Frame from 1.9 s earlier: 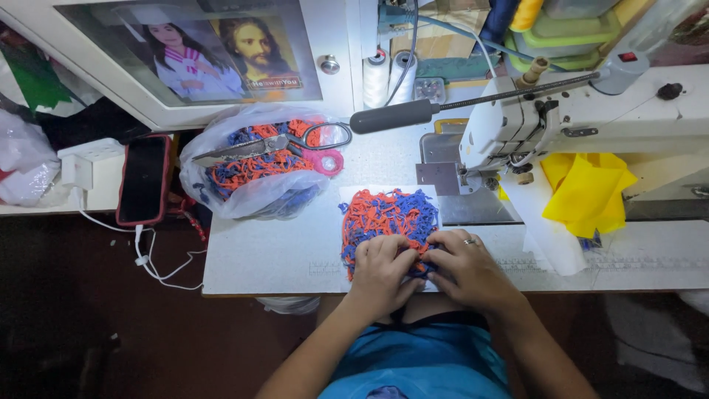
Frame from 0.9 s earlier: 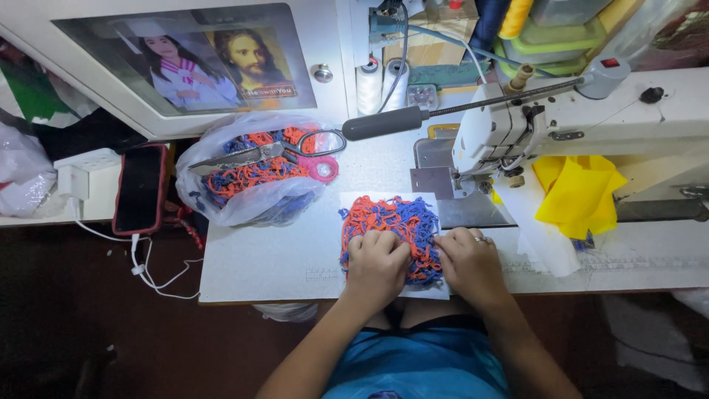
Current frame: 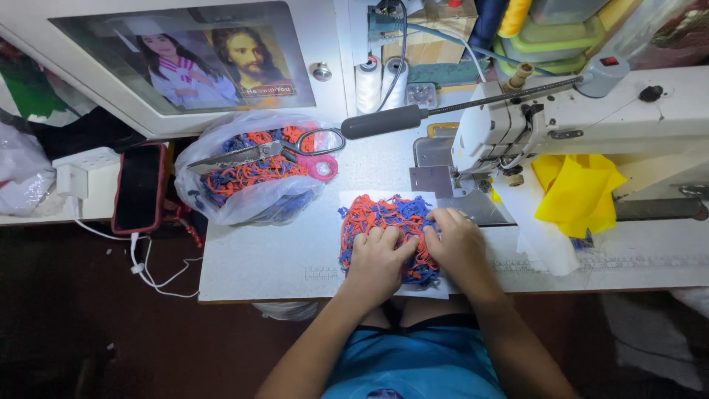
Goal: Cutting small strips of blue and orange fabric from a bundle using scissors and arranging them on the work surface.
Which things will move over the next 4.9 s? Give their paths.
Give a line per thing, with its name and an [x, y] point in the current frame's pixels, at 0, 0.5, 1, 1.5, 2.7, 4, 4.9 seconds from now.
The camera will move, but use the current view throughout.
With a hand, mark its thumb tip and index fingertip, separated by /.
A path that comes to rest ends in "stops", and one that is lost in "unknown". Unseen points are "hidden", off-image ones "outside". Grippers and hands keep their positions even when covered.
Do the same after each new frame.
left hand: [399, 252]/[417, 240] [330, 250]/[331, 247] [348, 263]/[347, 261] [356, 270]/[363, 264] [353, 206]/[361, 198] [394, 212]/[393, 206] [403, 214]/[401, 207]
right hand: [428, 229]/[430, 220] [400, 225]/[395, 207] [357, 253]/[349, 246] [347, 217]/[351, 210] [394, 206]/[387, 205] [434, 199]/[418, 196] [452, 209]/[440, 203]

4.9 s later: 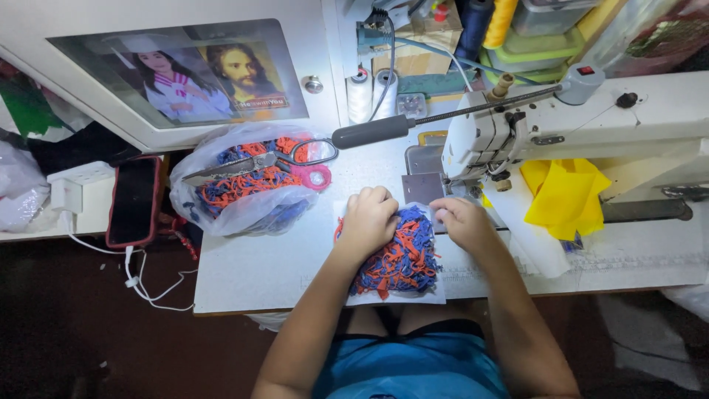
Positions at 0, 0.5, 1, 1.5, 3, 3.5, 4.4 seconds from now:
left hand: [395, 220]/[393, 213] [415, 212]/[420, 210] [412, 245]/[415, 229] [390, 283]/[382, 284] [387, 282]/[394, 277] [383, 279]/[390, 280] [362, 270]/[359, 256]
right hand: [442, 213]/[431, 208] [431, 239]/[422, 232] [439, 262]/[438, 260] [434, 267]/[436, 270] [414, 267]/[403, 264] [385, 246]/[373, 229] [364, 252]/[371, 242]

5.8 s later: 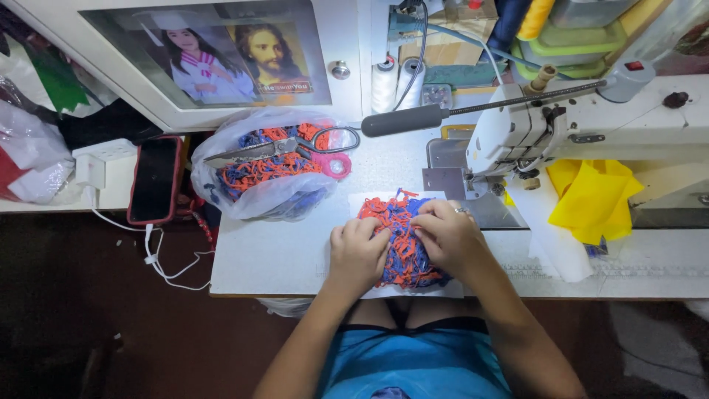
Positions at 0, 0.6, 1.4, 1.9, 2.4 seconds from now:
left hand: [385, 242]/[388, 236] [401, 239]/[402, 213] [356, 198]/[361, 188] [378, 210]/[376, 191] [373, 211]/[379, 196]
right hand: [418, 231]/[414, 226] [424, 249]/[415, 224] [416, 204]/[422, 207] [403, 187]/[399, 183] [415, 192]/[421, 190]

